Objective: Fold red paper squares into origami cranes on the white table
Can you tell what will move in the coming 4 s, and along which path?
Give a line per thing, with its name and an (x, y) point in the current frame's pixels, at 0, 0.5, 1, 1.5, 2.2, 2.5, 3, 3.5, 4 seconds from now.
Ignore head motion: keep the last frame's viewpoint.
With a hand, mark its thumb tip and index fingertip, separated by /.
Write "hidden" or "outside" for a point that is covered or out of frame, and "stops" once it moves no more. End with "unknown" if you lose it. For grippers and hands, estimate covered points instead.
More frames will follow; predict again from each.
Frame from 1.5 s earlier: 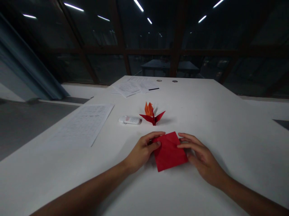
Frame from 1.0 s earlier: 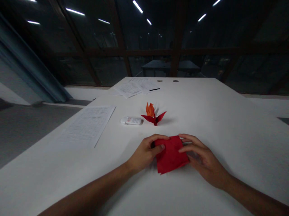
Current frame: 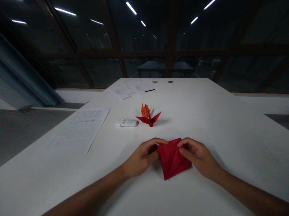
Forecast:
red folded origami paper: (174, 158) (178, 167) (179, 169) (176, 170) (173, 168) (173, 167) (172, 167) (173, 168) (175, 176)
left hand: (163, 153)/(168, 145) (163, 164)/(172, 158) (168, 166)/(172, 163) (166, 172)/(172, 169) (164, 174)/(172, 172) (169, 165)/(171, 163) (165, 162)/(169, 146) (164, 164)/(172, 144) (166, 166)/(172, 166)
right hand: (179, 149)/(178, 148) (183, 152)/(177, 154) (179, 156)/(173, 154) (177, 163)/(174, 163) (174, 171)/(174, 164) (172, 180)/(173, 165) (173, 172)/(172, 167) (176, 164)/(172, 150) (175, 167)/(175, 165)

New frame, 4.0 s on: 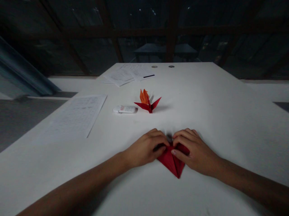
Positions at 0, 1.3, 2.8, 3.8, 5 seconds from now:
red folded origami paper: (173, 158) (172, 158) (173, 150) (172, 153) (170, 150)
left hand: (165, 149)/(171, 149) (167, 149)/(171, 147) (167, 149)/(164, 149) (167, 138)/(168, 139) (160, 136)/(163, 133)
right hand: (174, 150)/(174, 149) (172, 150)/(172, 149) (182, 138)/(178, 138) (175, 136)/(179, 138) (177, 140)/(175, 137)

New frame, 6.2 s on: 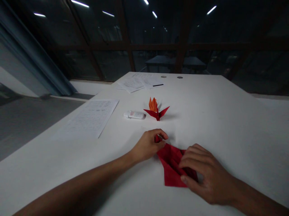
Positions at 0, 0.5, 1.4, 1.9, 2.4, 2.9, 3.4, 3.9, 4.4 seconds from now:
red folded origami paper: (174, 163) (174, 162) (168, 163) (172, 157) (173, 156) (174, 156) (176, 159) (176, 154) (176, 158)
left hand: (164, 144)/(167, 141) (169, 152)/(166, 145) (158, 134)/(162, 128) (165, 141)/(163, 127) (163, 150)/(172, 138) (163, 151)/(173, 139) (165, 153)/(173, 140) (166, 164)/(175, 157) (172, 170)/(177, 154)
right hand: (183, 179)/(182, 173) (185, 166)/(184, 169) (177, 179)/(168, 168) (178, 170)/(170, 159) (185, 156)/(179, 149) (185, 154)/(179, 148) (185, 153)/(181, 144) (188, 150)/(182, 145) (185, 153)/(176, 146)

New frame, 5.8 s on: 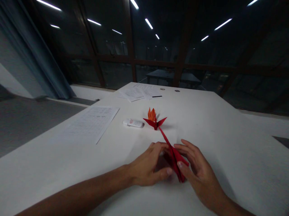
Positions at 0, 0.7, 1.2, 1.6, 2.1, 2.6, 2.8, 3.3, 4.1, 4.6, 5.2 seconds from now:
red folded origami paper: (175, 158) (172, 160) (172, 160) (170, 162) (171, 166) (172, 173) (174, 173) (174, 168) stops
left hand: (172, 175)/(173, 152) (171, 155)/(169, 141) (170, 154)/(167, 142) (165, 154)/(163, 133) (166, 157)/(169, 144) (166, 164)/(173, 150) (171, 196)/(180, 156) (173, 188)/(178, 158) (165, 168)/(172, 171) (170, 192)/(172, 170) (169, 186)/(168, 175)
right hand: (180, 161)/(182, 142) (182, 152)/(178, 147) (180, 156)/(179, 151) (178, 158)/(174, 149) (177, 163)/(170, 154) (178, 166)/(168, 159) (178, 162)/(170, 156) (188, 159)/(180, 150) (186, 164)/(178, 158) (188, 169)/(177, 162) (187, 165)/(179, 161)

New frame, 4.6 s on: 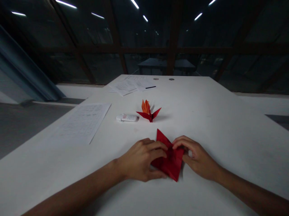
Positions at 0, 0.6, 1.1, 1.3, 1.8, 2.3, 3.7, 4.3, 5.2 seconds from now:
red folded origami paper: (170, 157) (169, 156) (168, 156) (168, 156) (168, 157) (167, 158) (165, 156) (164, 157) (166, 159)
left hand: (167, 181)/(168, 160) (166, 174)/(165, 164) (158, 163)/(167, 155) (159, 155)/(165, 149) (161, 148)/(159, 131) (162, 144)/(156, 147) (163, 138)/(159, 137) (166, 144)/(160, 134) (160, 153)/(160, 148)
right hand: (184, 156)/(173, 152) (183, 152)/(175, 150) (184, 153)/(174, 150) (181, 152)/(173, 142) (174, 151)/(173, 143) (175, 152)/(173, 148) (171, 162)/(166, 157) (172, 163)/(167, 158) (175, 165)/(169, 158)

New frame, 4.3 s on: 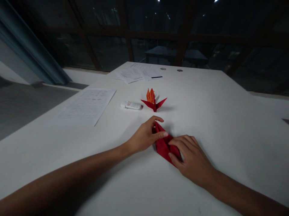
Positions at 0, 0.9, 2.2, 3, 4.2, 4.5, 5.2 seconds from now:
red folded origami paper: (165, 146) (167, 147) (167, 148) (168, 151) (169, 151) (170, 151) (170, 148)
left hand: (168, 133)/(163, 123) (162, 142)/(162, 136) (165, 154)/(164, 146) (167, 155)/(165, 148) (168, 157)/(169, 142) (168, 157)/(171, 141) (167, 155)/(171, 134)
right hand: (172, 152)/(168, 147) (175, 154)/(170, 147) (170, 160)/(168, 149) (173, 155)/(169, 154) (177, 147)/(176, 146) (177, 148)/(177, 147) (177, 146)/(177, 149)

